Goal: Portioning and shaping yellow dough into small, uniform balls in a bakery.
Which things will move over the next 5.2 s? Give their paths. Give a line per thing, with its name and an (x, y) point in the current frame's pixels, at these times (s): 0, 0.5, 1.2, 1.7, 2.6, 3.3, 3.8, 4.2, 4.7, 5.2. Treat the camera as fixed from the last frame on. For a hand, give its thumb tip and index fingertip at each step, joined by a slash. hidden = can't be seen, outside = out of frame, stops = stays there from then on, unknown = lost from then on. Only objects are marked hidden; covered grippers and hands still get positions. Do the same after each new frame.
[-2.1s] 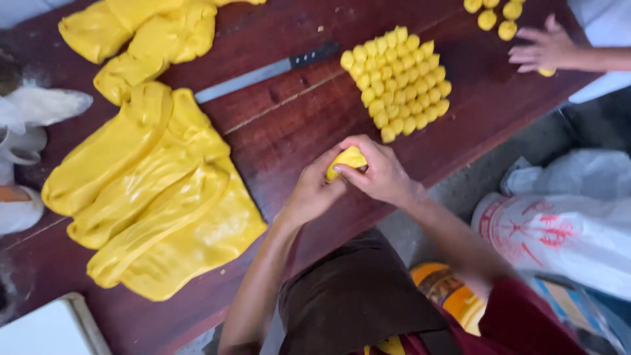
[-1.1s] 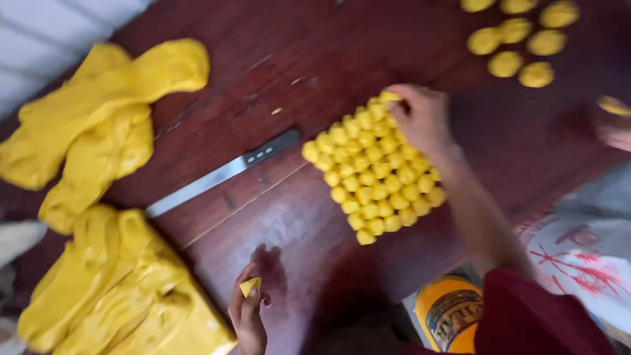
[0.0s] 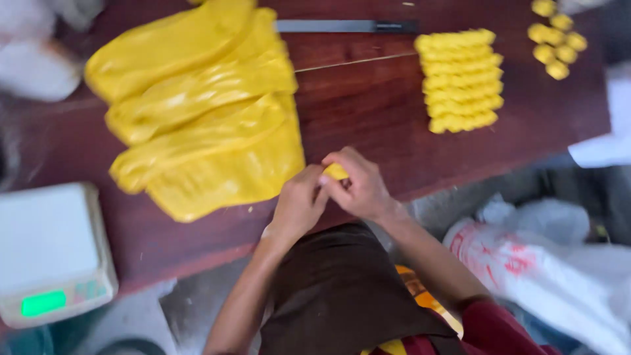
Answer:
small yellow dough lump: (334, 173) (454, 196) (366, 11) (356, 79) hidden hidden hidden hidden hidden hidden
long yellow dough strip: (212, 2) (212, 2) (212, 2) (212, 2) (212, 2) outside (322, 135) (316, 174) (312, 172) (353, 145)
yellow dough ball: hidden (397, 169) (410, 14) (401, 20) (401, 20) (401, 20) (401, 20) (401, 20) (401, 20) hidden
left hand: (329, 182)/(326, 170) (452, 196)/(454, 194) (369, 16)/(368, 5) (362, 87)/(357, 76) (184, 11)/outside outside (249, 156)/(247, 147) (270, 165)/(268, 142) (330, 148)/(332, 132) (337, 150)/(335, 139)
right hand: (327, 172)/(329, 158) (392, 167)/(402, 164) (407, 26)/(411, 9) (389, 32)/(402, 10) (321, 20)/(332, 7) outside (415, 103)/(428, 89) (386, 163)/(400, 149) (414, 152)/(423, 139) (468, 155)/(483, 142)

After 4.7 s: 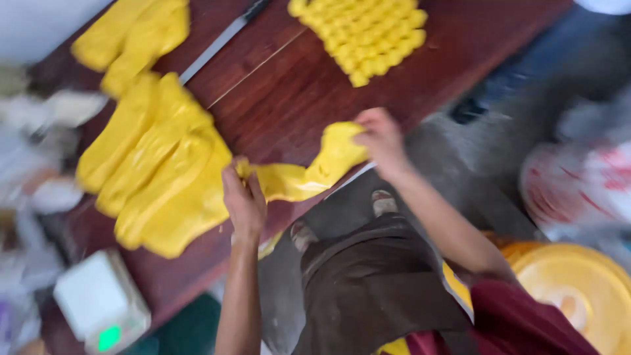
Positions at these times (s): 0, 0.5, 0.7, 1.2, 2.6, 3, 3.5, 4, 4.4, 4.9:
long yellow dough strip: (311, 177) (354, 134) (338, 137) (287, 139) (298, 128) (318, 154) (322, 135) (328, 144) (276, 145) (301, 158)
left hand: (250, 173)/(243, 159) (265, 170)/(260, 160) (278, 172)/(279, 169) (274, 184)/(262, 166) (324, 112)/(313, 95) (330, 152)/(311, 129) (343, 126)/(325, 96) (360, 131)/(338, 98) (288, 155)/(259, 134) (322, 146)/(306, 141)
right hand: (356, 139)/(360, 122) (420, 120)/(428, 99) (349, 157)/(349, 140) (290, 183)/(277, 164) unknown

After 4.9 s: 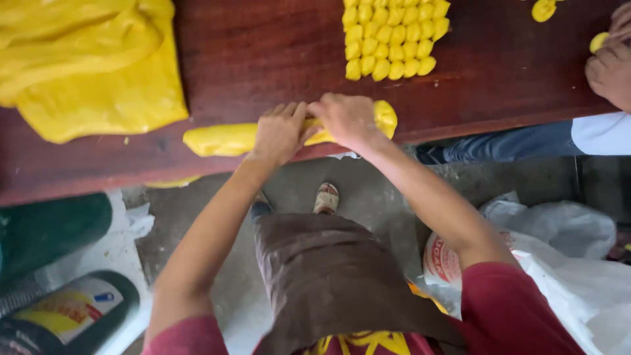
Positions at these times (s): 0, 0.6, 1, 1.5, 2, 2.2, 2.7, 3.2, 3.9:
long yellow dough strip: (293, 131) (299, 135) (299, 133) (297, 133) (299, 121) (304, 110) (303, 122) (276, 89) (180, 122)
left hand: (318, 131)/(305, 116) (325, 141)/(319, 113) (342, 132)/(330, 104) (345, 141)/(334, 114) (350, 137)/(335, 113) (342, 129)/(341, 106) (366, 137)/(357, 108) (259, 60)/(240, 25) (108, 134)/(95, 106)
right hand: (317, 117)/(327, 113) (357, 123)/(367, 114) (347, 101)/(361, 101) (337, 114)/(354, 115) (344, 105)/(358, 109) (352, 102)/(365, 104) (368, 98)/(378, 100) (356, 117)/(368, 93) (289, 106)/(302, 96)

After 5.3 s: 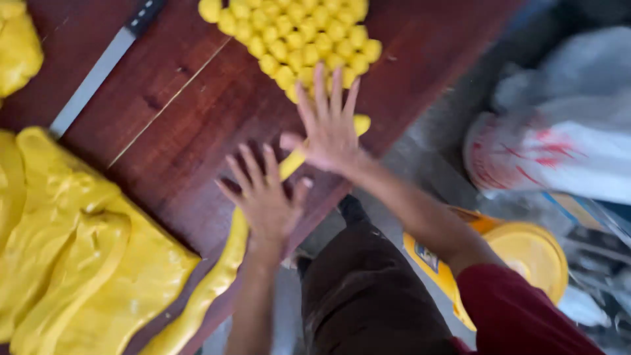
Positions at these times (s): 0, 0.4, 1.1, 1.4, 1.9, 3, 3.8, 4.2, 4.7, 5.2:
long yellow dough strip: (240, 227) (266, 186) (246, 217) (235, 205) (259, 169) (161, 295) (223, 168) (202, 206) (150, 274) (170, 185)
left hand: (305, 176)/(264, 144) (320, 157)/(286, 132) (350, 206)/(332, 171) (277, 134)/(237, 112) (276, 128)/(242, 111) (301, 261)/(292, 244) (184, 126)/(188, 121) (194, 102)/(175, 73) (258, 185)/(253, 159) (243, 98)/(248, 94)
right hand: (284, 140)/(299, 85) (350, 139)/(360, 89) (348, 171)/(351, 136) (321, 72)/(351, 19) (352, 72)/(375, 19) (277, 249)/(284, 243) outside (240, 59)/(230, 25) (238, 172)/(242, 160) outside

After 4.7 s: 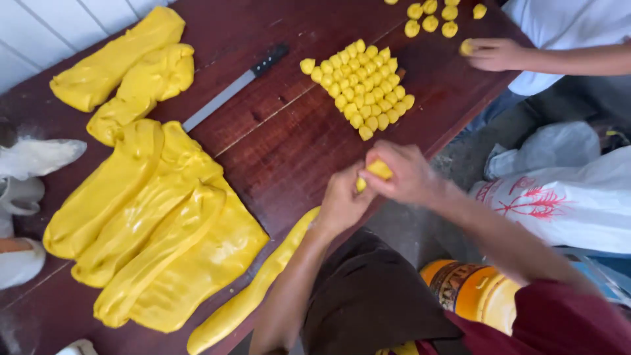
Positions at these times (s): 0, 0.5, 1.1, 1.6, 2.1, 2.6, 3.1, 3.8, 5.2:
long yellow dough strip: (281, 256) (314, 180) (311, 193) (297, 231) (307, 191) (303, 199) (295, 252) (326, 181) (291, 214)
yellow dough ball: hidden (391, 59) (365, 30) stops
left hand: (377, 183)/(373, 165) (360, 130)/(363, 128) (329, 114)/(314, 101) (381, 162)/(381, 146) (340, 142)/(341, 141) (316, 139)/(306, 129) (385, 174)/(383, 151) (313, 154)/(315, 153) (325, 138)/(326, 137)
right hand: (365, 172)/(372, 161) (385, 70)/(388, 69) (355, 95)/(353, 67) (366, 156)/(368, 144) (382, 50)/(383, 43) (353, 93)/(350, 70) (372, 163)/(377, 152) (365, 38)/(366, 32) (343, 71)/(341, 62)

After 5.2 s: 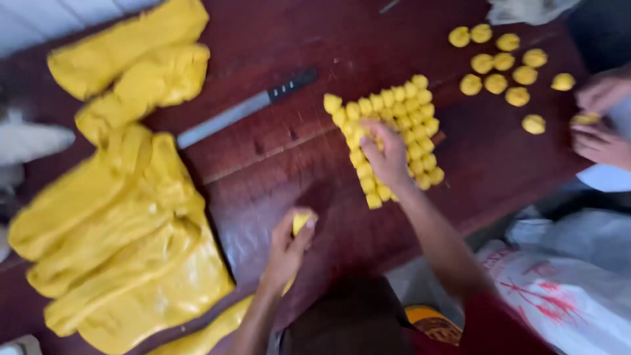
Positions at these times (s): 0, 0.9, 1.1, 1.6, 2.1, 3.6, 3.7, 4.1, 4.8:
long yellow dough strip: (242, 311) (208, 337) (210, 353) (272, 292) (280, 280) (277, 273) (272, 274) (216, 316) (201, 343)
yellow dough ball: (363, 135) (344, 97) stops
yellow dough ball: hidden hidden hidden (361, 136) (352, 105) (356, 90) stops
yellow dough ball: hidden hidden hidden hidden hidden (372, 77) (366, 78) (365, 94) (365, 94)
left hand: (314, 220)/(316, 217) (311, 263)/(311, 232) (315, 296)/(319, 277) (276, 235)/(279, 233) (278, 220)/(280, 214) (268, 220)/(271, 219) (268, 219)/(270, 214) (281, 244)/(280, 208) (287, 277)/(288, 270)
right hand: (365, 137)/(366, 126) (298, 256)/(298, 236) (294, 295)/(295, 286) (359, 143)/(360, 134) (346, 123)/(350, 105) (370, 80)/(370, 73) (365, 85)/(367, 73) (279, 250)/(276, 230) (315, 218)/(328, 217)

